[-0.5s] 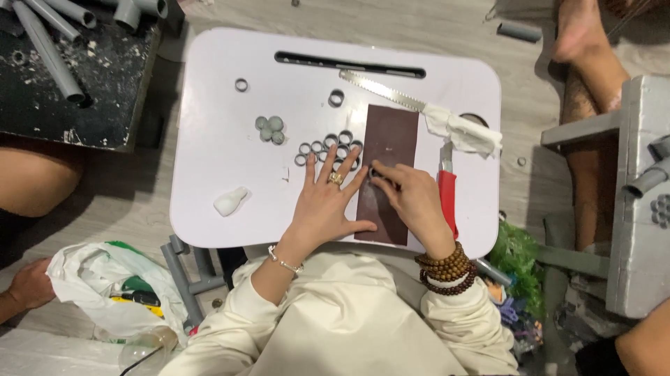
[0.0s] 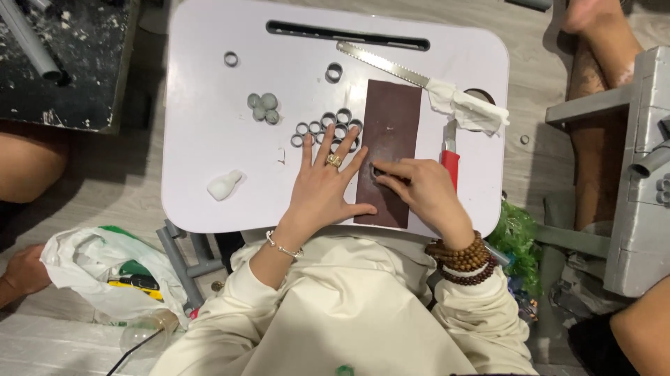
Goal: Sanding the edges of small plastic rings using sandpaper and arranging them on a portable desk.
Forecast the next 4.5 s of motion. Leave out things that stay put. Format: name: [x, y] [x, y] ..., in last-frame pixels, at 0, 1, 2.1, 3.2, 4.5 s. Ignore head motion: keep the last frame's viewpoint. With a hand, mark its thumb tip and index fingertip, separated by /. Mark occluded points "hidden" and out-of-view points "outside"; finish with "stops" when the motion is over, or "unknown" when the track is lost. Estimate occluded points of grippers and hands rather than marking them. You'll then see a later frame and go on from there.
single gray plastic ring: [376, 171] [373, 199] [375, 197] [379, 208] [386, 208]
left hand: [377, 215]/[366, 149] [373, 227]/[365, 152] stops
right hand: [380, 175]/[374, 163] [380, 206]/[374, 192] [379, 207]/[375, 192] [382, 218]/[378, 203] [396, 220]/[403, 193]

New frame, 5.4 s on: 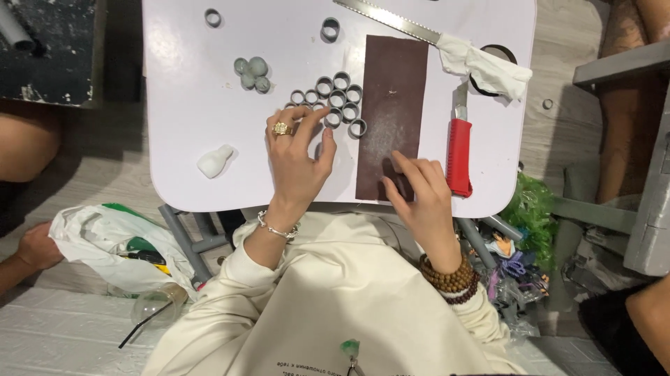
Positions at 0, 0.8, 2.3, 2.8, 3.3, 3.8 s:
single gray plastic ring: [358, 128] [372, 135] [282, 179] [293, 161] [319, 140] [306, 101]
cluster of larger gray rings: [339, 99] [293, 72] [283, 36] stops
cluster of small gray rings: [304, 102] [259, 77] [240, 85] stops
left hand: [330, 131]/[329, 107] [283, 99]/[291, 63] [258, 110]/[256, 81] [305, 169]/[299, 147] [285, 143]/[281, 118] [296, 140]/[287, 108]
right hand: [385, 177]/[392, 152] [369, 145]/[379, 127] [338, 169]/[338, 130] [338, 168]/[334, 141] [328, 165]/[326, 130] [328, 166]/[327, 129]

